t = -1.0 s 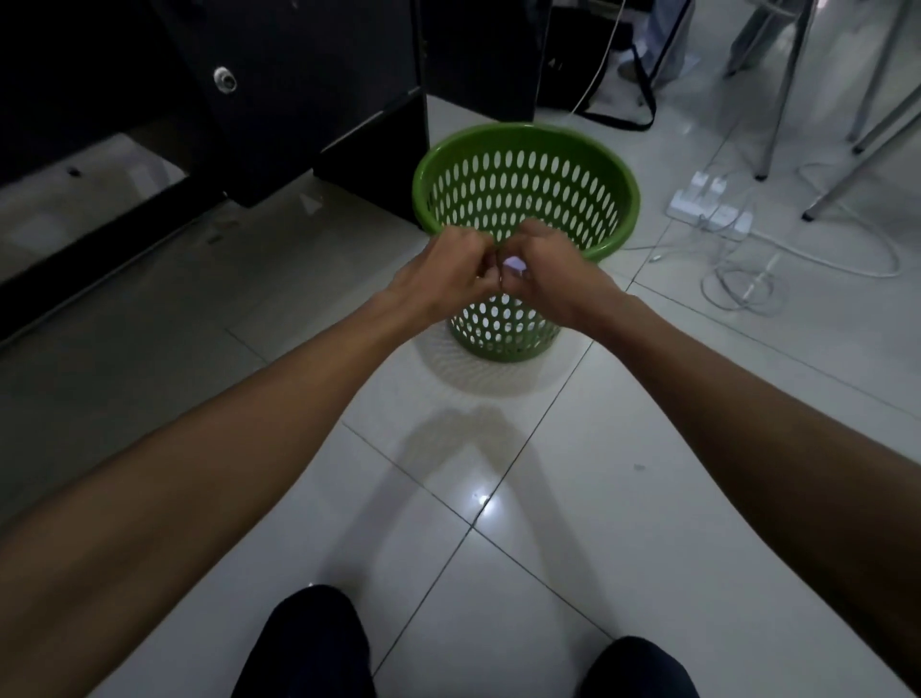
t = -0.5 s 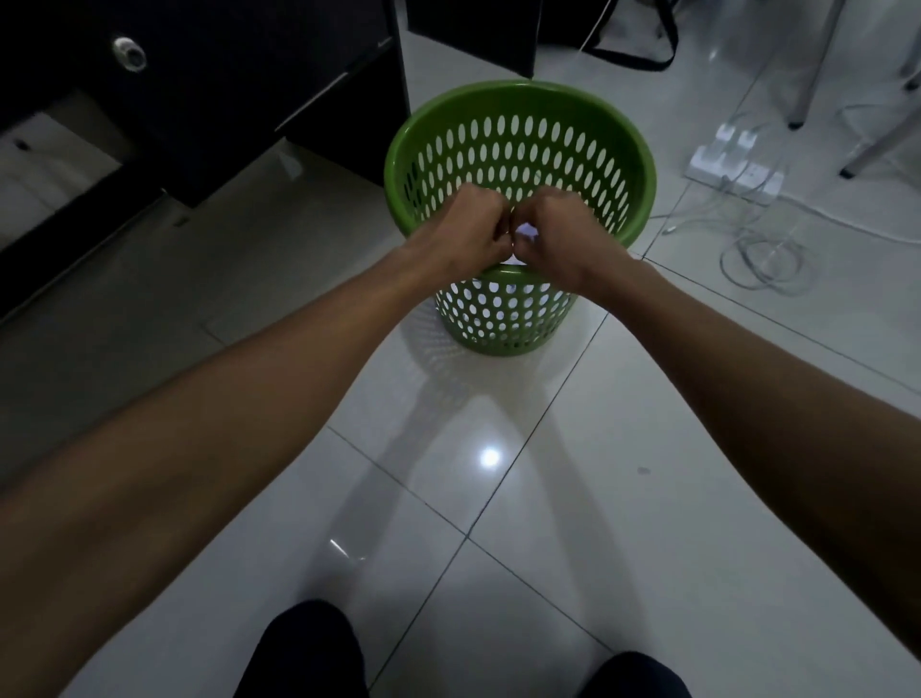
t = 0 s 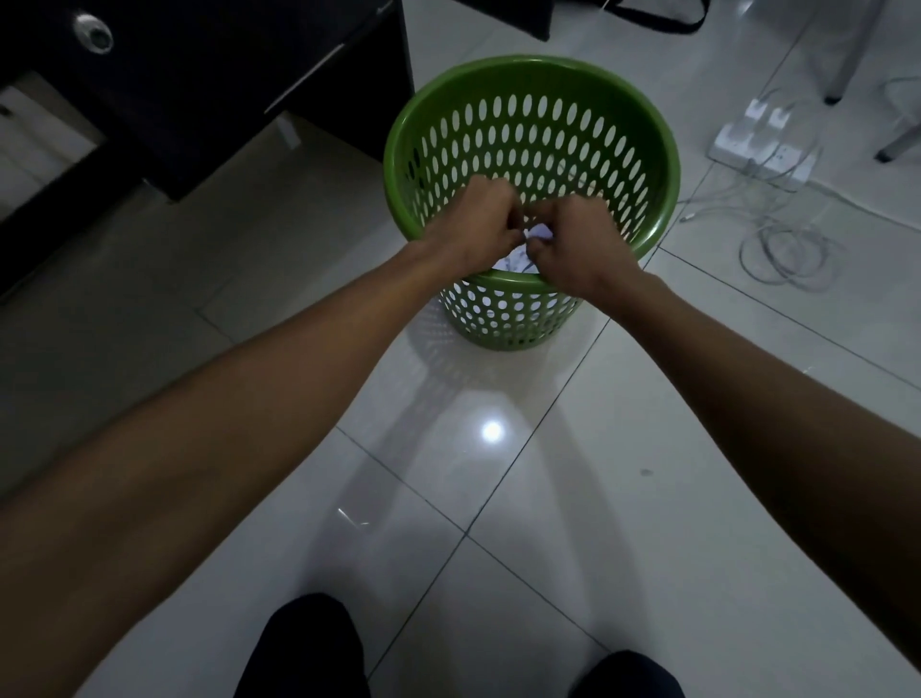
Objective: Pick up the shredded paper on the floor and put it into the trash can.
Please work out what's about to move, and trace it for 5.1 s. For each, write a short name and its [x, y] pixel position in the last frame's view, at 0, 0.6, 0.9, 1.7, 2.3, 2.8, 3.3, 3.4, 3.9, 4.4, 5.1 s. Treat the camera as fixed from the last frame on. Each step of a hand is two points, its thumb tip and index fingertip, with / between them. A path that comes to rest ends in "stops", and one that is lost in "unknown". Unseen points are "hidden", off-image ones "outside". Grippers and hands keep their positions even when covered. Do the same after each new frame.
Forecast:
white shredded paper scraps: [538, 232] [507, 268] stops
left hand: [517, 234]/[512, 234] [497, 217]/[509, 223] [492, 255]/[500, 258] [424, 489]/[423, 462] [441, 468]/[449, 467] [437, 472]/[440, 469] [432, 469]/[431, 485] [429, 472]/[430, 486] [449, 431]/[457, 425] [471, 298]/[481, 292] [485, 228]/[482, 214]
right hand: [535, 236]/[525, 232] [549, 222]/[524, 205] [536, 257]/[527, 242] [483, 470]/[479, 433] [464, 472]/[452, 460] [457, 464]/[450, 465] [457, 459]/[450, 454] [455, 456]/[449, 453] [482, 431]/[473, 429] [527, 281]/[522, 264] [552, 234]/[547, 227]

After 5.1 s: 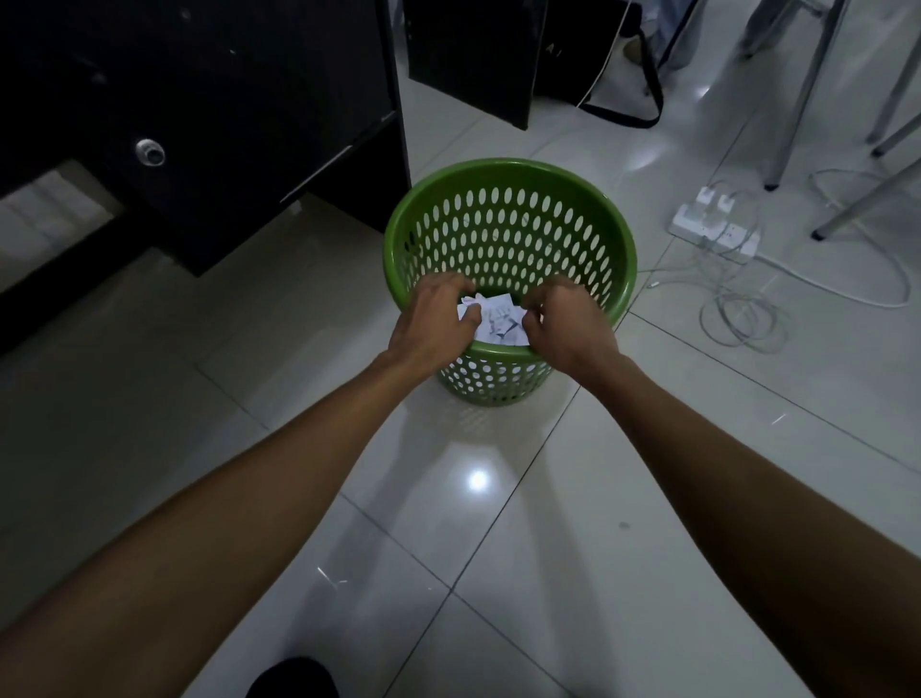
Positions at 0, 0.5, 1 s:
right hand: [531, 310]/[526, 302] [520, 304]/[521, 314] [505, 301]/[515, 303]

